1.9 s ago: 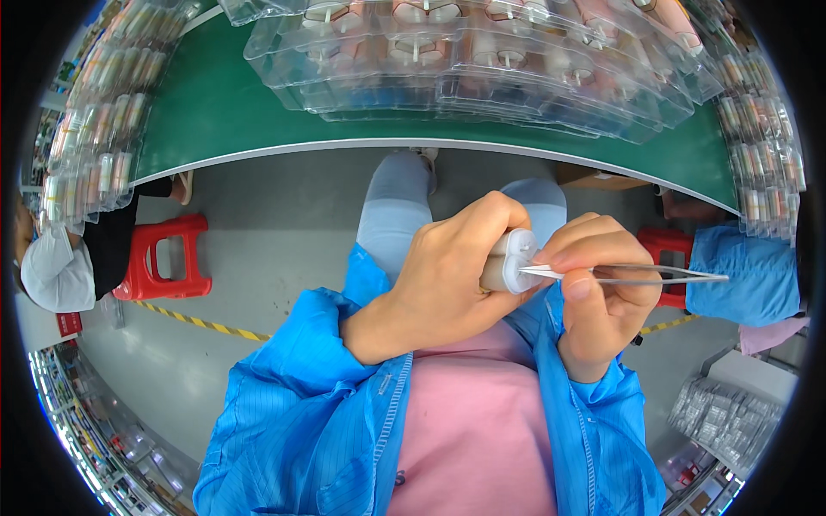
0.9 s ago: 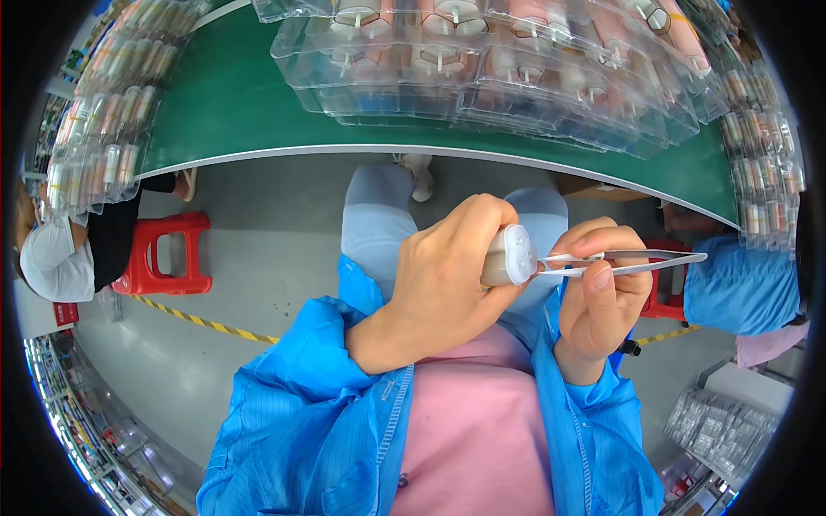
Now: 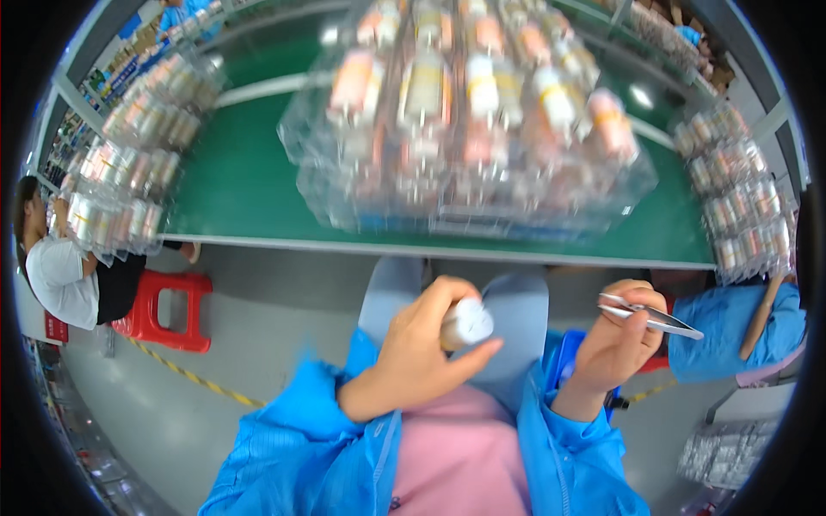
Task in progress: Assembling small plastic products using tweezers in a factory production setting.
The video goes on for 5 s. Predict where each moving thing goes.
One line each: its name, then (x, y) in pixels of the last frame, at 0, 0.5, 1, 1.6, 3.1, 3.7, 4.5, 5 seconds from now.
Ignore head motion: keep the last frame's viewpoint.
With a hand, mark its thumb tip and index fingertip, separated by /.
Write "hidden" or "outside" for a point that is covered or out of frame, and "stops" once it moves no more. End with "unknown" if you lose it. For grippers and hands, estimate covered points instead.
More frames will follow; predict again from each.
white-tipped metal tweezers: (649, 316) (638, 195) (640, 206) (641, 208) (554, 330) (555, 336) (552, 332) (556, 342)
bundle of small plastic tubes with white caps: (465, 324) (453, 55) hidden hidden hidden hidden hidden hidden
bundle of small plastic tubes with white caps: hidden outside outside (475, 1) (473, 335) (480, 350) (476, 354) (477, 358)
left hand: (491, 341)/(475, 300) (486, 93)/(456, 5) (459, 1)/outside (486, 13)/outside (500, 344)/(490, 322) (503, 359)/(495, 338) (500, 362)/(490, 343) (497, 364)/(488, 345)
right hand: (641, 313)/(629, 293) (603, 189)/(602, 194) (613, 195)/(608, 199) (616, 196)/(611, 198) (508, 340)/(508, 318) (502, 350)/(508, 330) (503, 344)/(506, 329) (488, 353)/(497, 337)

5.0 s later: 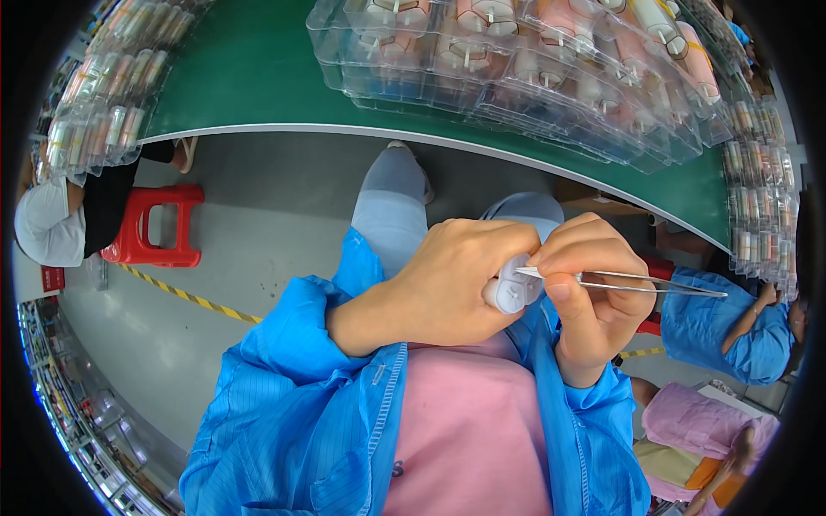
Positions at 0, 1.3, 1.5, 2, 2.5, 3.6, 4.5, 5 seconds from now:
white-tipped metal tweezers: (619, 281) (628, 266) (624, 283) (621, 289) (617, 288) (619, 297) (609, 312) (620, 289)
bundle of small plastic tubes with white caps: (512, 285) (526, 254) (523, 264) (524, 261) (520, 262) (514, 266) (514, 265) (515, 274)
left hand: (528, 295)/(524, 270) (540, 283)/(536, 229) (545, 291)/(530, 231) (540, 285)/(543, 240) (536, 285)/(539, 243) (506, 271)/(523, 244) (537, 298)/(531, 256) (538, 300)/(532, 260)
right hand: (535, 280)/(550, 262) (582, 267)/(584, 240) (573, 281)/(579, 255) (556, 287)/(565, 262) (553, 285)/(562, 265) (528, 285)/(544, 269) (553, 327)/(564, 267) (557, 287)/(564, 261)

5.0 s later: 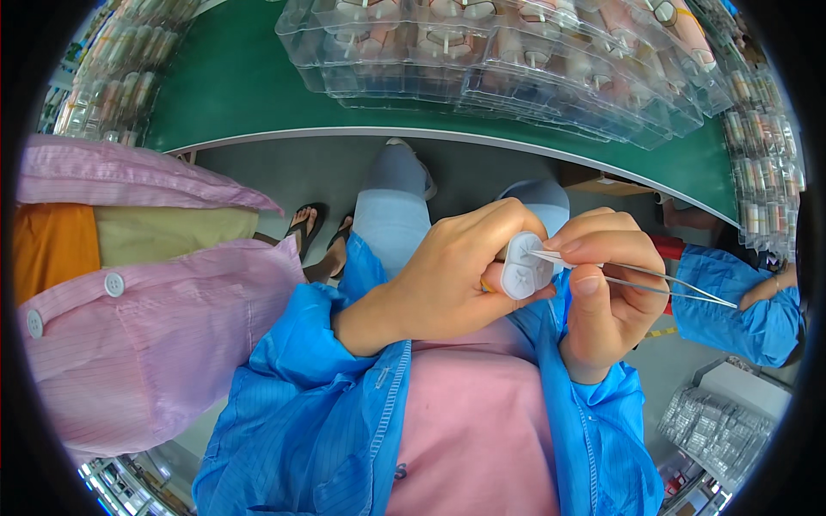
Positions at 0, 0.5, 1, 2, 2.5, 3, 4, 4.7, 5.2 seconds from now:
white-tipped metal tweezers: (631, 276) (632, 273) (633, 272) (660, 271) (622, 293) (638, 283) (627, 280) (623, 260) (620, 270)
bundle of small plastic tubes with white caps: (521, 266) (524, 266) (526, 267) (520, 265) (519, 268) (514, 259) (523, 253) (514, 257) (512, 251)
left hand: (547, 291)/(538, 251) (550, 290)/(540, 250) (547, 287)/(536, 251) (546, 299)/(541, 254) (546, 303)/(545, 255) (551, 299)/(535, 246) (537, 270)/(536, 220) (548, 287)/(513, 224) (545, 276)/(528, 232)
right hand: (565, 278)/(570, 250) (557, 274)/(569, 246) (560, 270)/(570, 249) (614, 281)/(615, 233) (550, 302)/(572, 240) (612, 298)/(609, 234) (578, 280)/(582, 246) (584, 265)/(579, 233) (574, 278)/(572, 246)

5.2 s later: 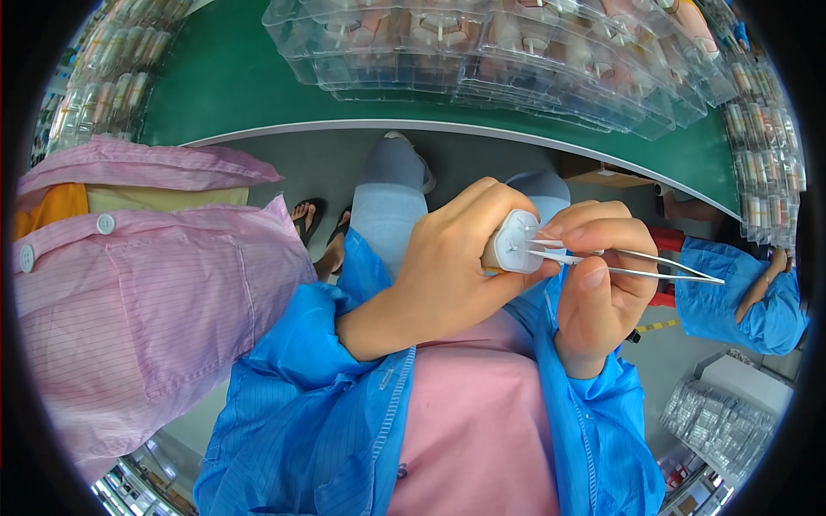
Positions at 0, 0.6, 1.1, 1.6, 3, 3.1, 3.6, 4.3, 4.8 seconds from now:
white-tipped metal tweezers: (625, 262) (616, 273) (615, 274) hidden (620, 262) (620, 263) (621, 278) (631, 272) (624, 290)
left hand: (547, 268)/(528, 223) (539, 251)/(525, 221) (534, 252)/(526, 222) (532, 252)/(525, 221) (532, 252)/(523, 221) (534, 254)/(521, 223) (531, 256)/(521, 225) (549, 280)/(529, 236) (543, 266)/(530, 229)
right hand: (576, 270)/(574, 236) (544, 274)/(553, 244) (543, 272)/(551, 246) unknown

